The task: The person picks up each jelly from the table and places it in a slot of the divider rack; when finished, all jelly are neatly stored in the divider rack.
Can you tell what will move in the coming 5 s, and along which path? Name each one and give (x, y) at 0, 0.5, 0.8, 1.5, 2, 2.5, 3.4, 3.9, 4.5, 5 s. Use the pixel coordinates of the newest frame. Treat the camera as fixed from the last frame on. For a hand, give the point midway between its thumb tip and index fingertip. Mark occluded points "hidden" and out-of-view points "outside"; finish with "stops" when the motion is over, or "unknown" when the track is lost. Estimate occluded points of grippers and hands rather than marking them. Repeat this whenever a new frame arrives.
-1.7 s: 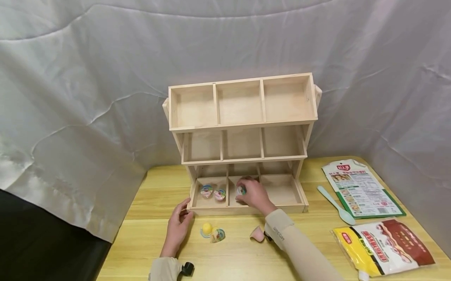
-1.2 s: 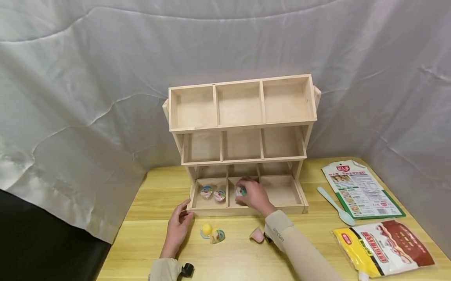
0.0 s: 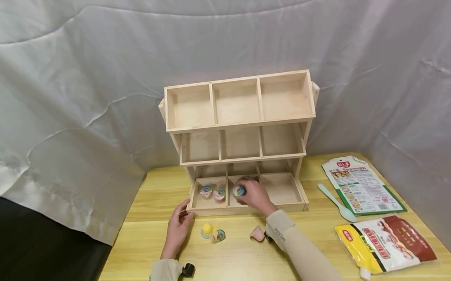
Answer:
pink jelly cup: (257, 233) (257, 233) (257, 233) (257, 233) (257, 233) (257, 233) (257, 232) (256, 231) (255, 220) (255, 215)
right hand: (236, 192) (237, 191) (237, 191) (238, 192) (239, 189) (254, 194) (254, 227) (253, 229) (253, 219) (254, 214)

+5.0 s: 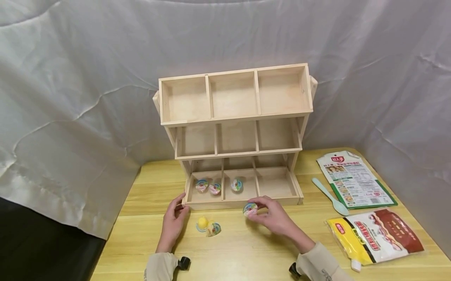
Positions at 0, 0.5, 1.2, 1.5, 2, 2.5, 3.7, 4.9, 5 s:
pink jelly cup: (250, 210) (250, 208) (249, 208) (249, 209) (249, 209) (249, 208) (250, 211) (248, 185) (249, 185)
right hand: (249, 209) (249, 210) (248, 209) (248, 210) (248, 210) (248, 209) (248, 212) (247, 186) (247, 186)

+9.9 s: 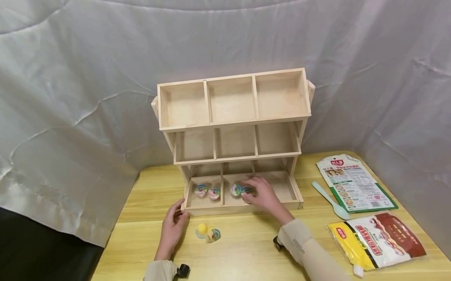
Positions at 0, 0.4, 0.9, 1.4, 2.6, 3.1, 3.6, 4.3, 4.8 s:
orange-yellow jelly cup: (213, 235) (213, 235) (213, 235) (213, 235) (213, 232) (216, 226) (221, 216) (226, 208) (226, 210)
right hand: (243, 189) (233, 197) (224, 208) (211, 231) (211, 234) (213, 228) (218, 219) (220, 206) (221, 208)

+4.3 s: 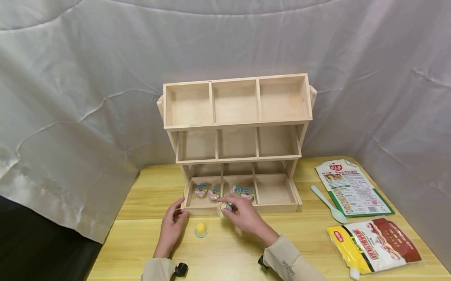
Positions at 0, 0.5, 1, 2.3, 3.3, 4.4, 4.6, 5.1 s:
orange-yellow jelly cup: (226, 208) (226, 210) (227, 211) (226, 213) (227, 213) (232, 206) (236, 204) (248, 203)
right hand: (220, 206) (221, 208) (222, 210) (223, 211) (223, 213) (227, 206) (231, 206) (243, 202)

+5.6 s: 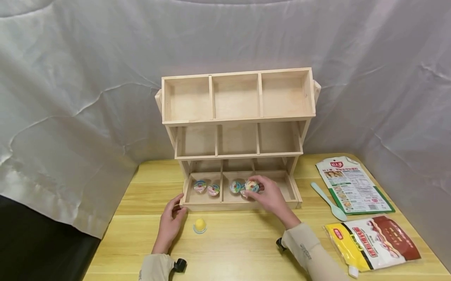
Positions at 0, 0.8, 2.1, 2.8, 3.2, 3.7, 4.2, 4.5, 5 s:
orange-yellow jelly cup: (252, 187) (268, 182) (267, 186) stops
right hand: (248, 186) (264, 179) (262, 184) (262, 182) (242, 186) (200, 224) (195, 232) (197, 231) (201, 230)

